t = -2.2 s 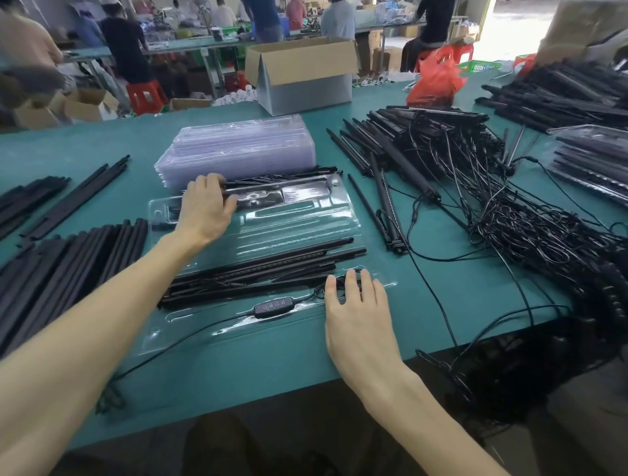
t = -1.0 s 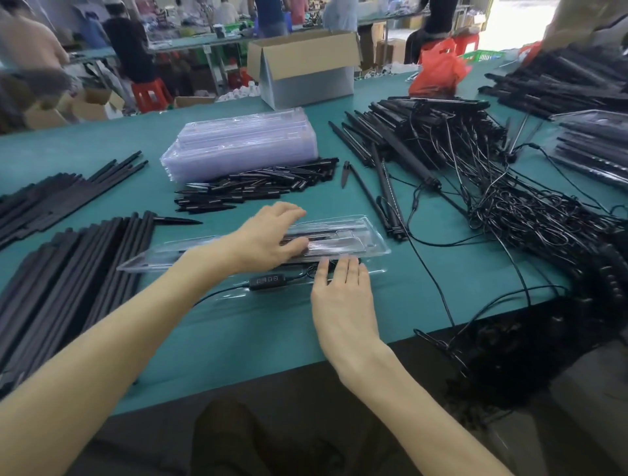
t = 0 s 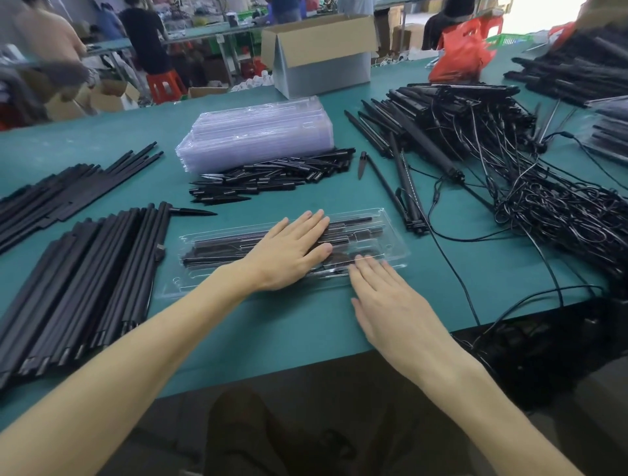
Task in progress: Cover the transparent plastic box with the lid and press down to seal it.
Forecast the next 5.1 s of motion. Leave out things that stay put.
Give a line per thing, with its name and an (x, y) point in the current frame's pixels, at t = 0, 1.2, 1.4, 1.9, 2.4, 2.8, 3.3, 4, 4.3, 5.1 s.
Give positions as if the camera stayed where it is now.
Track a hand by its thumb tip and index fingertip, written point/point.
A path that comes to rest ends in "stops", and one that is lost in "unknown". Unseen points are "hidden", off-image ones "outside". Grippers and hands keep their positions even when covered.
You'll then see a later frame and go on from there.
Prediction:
right hand: (359, 301)/(358, 266) (406, 242)/(413, 250) (394, 241)/(401, 258) (391, 249)/(393, 258) (393, 250)/(397, 261) (392, 249)/(397, 259) (389, 251)/(393, 258) (390, 250)/(392, 257) (390, 250)/(393, 255) (392, 259)/(390, 258)

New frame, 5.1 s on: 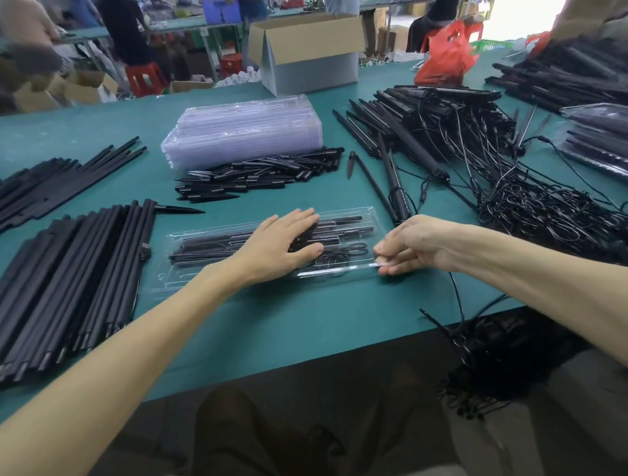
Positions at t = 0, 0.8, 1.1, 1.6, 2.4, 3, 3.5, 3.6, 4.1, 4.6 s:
left hand: (320, 244)/(318, 214) (371, 258)/(365, 245) (372, 255)/(366, 248) (373, 256)/(370, 248) (311, 269)/(316, 232) (264, 275)/(263, 245) (268, 258)/(261, 246) (262, 264)/(258, 244) (254, 252)/(254, 258) (256, 253)/(257, 261)
right hand: (378, 256)/(376, 256) (373, 246)/(374, 252) (378, 247)/(376, 254) (380, 246)/(379, 256) (379, 244)/(378, 252) (374, 237)/(389, 241) (316, 255)/(299, 249) (306, 252)/(296, 252) (298, 249)/(297, 257) (300, 251)/(294, 257)

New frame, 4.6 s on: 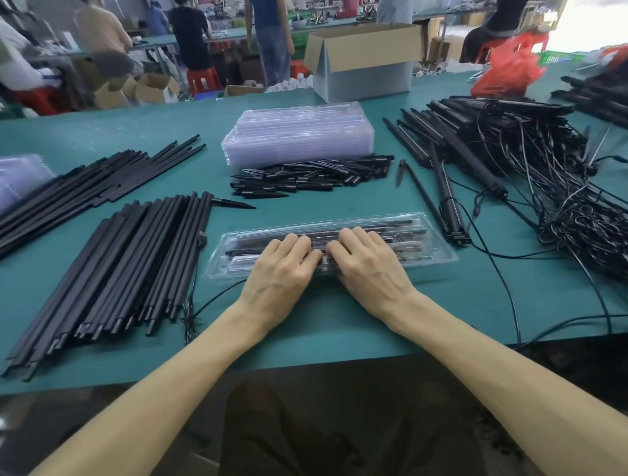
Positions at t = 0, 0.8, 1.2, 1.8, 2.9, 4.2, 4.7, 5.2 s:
left hand: (307, 251)/(306, 259) (312, 247)/(313, 258) (304, 254)/(313, 256) (234, 278)/(235, 248) (221, 262)/(223, 242) (314, 252)/(319, 256) (326, 249)/(319, 256) (328, 252)/(321, 258)
right hand: (349, 253)/(343, 259) (356, 253)/(351, 258) (353, 254)/(349, 261) (361, 266)/(350, 257) (358, 274)/(349, 260) (360, 249)/(353, 262) (349, 241)/(355, 257) (349, 243)/(354, 259)

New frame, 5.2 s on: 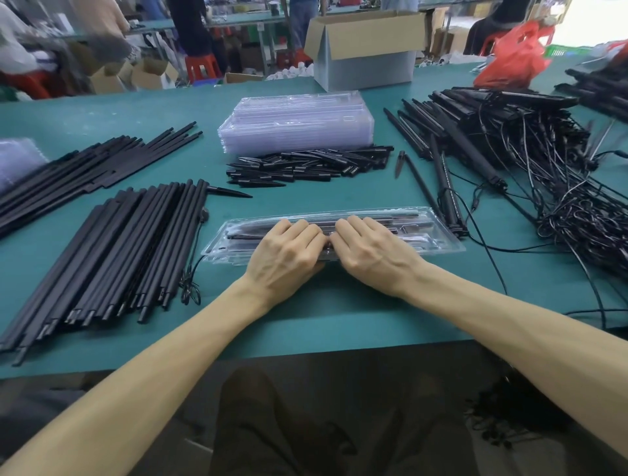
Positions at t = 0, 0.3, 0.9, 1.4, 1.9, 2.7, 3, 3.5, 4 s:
clear plastic clamshell box with black rods and cable: (331, 237) (331, 236) (330, 236) (333, 234) (323, 239) (311, 229) (302, 165) (291, 159) (199, 64)
left hand: (320, 241)/(314, 247) (322, 239)/(314, 247) (317, 239)/(313, 247) (319, 237)/(319, 245) (289, 246)/(301, 231) (248, 177)/(223, 148) (283, 228)/(294, 216) (295, 233)/(302, 219) (212, 144)/(213, 130)
right hand: (342, 232)/(347, 248) (351, 233)/(351, 246) (352, 234)/(352, 247) (354, 230)/(354, 245) (341, 246)/(348, 225) (352, 252)/(345, 265) (327, 205)/(323, 213) (305, 204)/(302, 207) (331, 219)/(317, 223)

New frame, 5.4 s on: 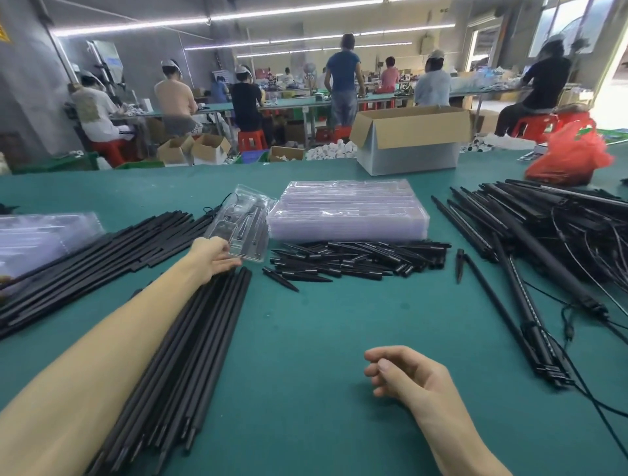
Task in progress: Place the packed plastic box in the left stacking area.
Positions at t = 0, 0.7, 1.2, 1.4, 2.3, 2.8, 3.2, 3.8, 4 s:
left hand: (225, 252)/(220, 246) (275, 223)/(281, 211) (341, 215)/(346, 221) (349, 218)/(347, 217) (342, 198)/(345, 198) (346, 212)/(347, 210) (355, 199)/(347, 203) (355, 187)/(350, 200) (356, 203)/(351, 214)
right hand: (380, 366)/(368, 363) (377, 367)/(364, 365) (376, 367)/(364, 366) (374, 370)/(361, 371) (376, 371)/(363, 370) (379, 376)/(365, 376) (382, 377)/(367, 376) (380, 377)/(369, 380) (378, 378)/(366, 382)

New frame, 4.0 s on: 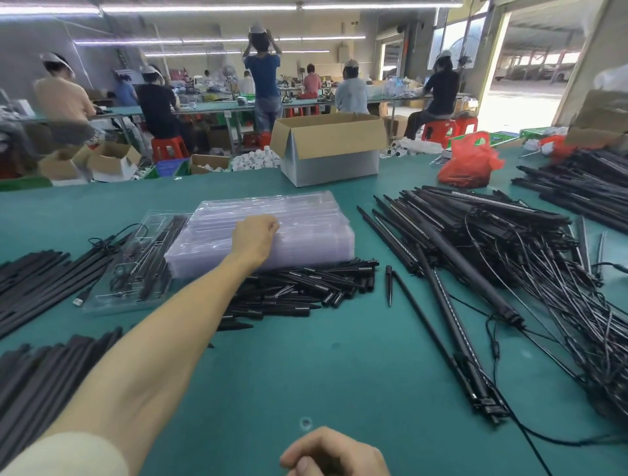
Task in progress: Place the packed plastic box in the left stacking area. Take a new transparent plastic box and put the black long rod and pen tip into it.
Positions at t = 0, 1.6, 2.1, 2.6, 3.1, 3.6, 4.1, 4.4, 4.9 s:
empty clear plastic clamshell box: (261, 222) (259, 191) (286, 309) (305, 395) (269, 417) (291, 396) (298, 400) stops
left hand: (273, 219)/(269, 232) (257, 192)/(263, 191) (251, 357)/(289, 317) outside/(325, 455) outside/(312, 452) (281, 452)/(270, 387) outside/(276, 390) outside/(281, 391) outside/(287, 389)
right hand: (301, 462)/outside (288, 253)/(291, 232) unknown

